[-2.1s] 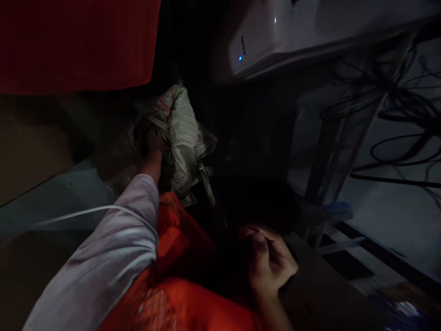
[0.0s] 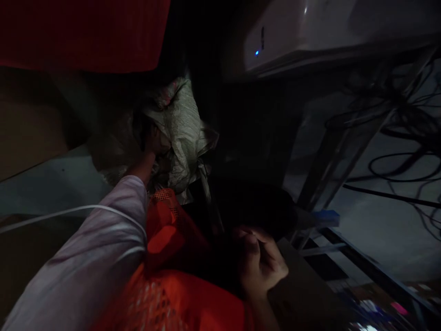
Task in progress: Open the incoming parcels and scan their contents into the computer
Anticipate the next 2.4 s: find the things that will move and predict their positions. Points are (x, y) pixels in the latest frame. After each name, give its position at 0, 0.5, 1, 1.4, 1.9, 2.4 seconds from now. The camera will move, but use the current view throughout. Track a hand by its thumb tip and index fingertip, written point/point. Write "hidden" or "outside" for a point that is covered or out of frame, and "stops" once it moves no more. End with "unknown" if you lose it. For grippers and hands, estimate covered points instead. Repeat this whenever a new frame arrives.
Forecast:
grey-green woven sack: (169, 138) (160, 141) (160, 141) (160, 141) (160, 141) (155, 134)
left hand: (169, 144)/(158, 126) (170, 146)/(167, 137) (168, 165)/(162, 159) unknown
right hand: (247, 232)/(240, 229) (246, 233)/(239, 228) (247, 236)/(238, 225) (252, 255)/(235, 239) (266, 296)/(251, 268) (248, 258)/(242, 234)

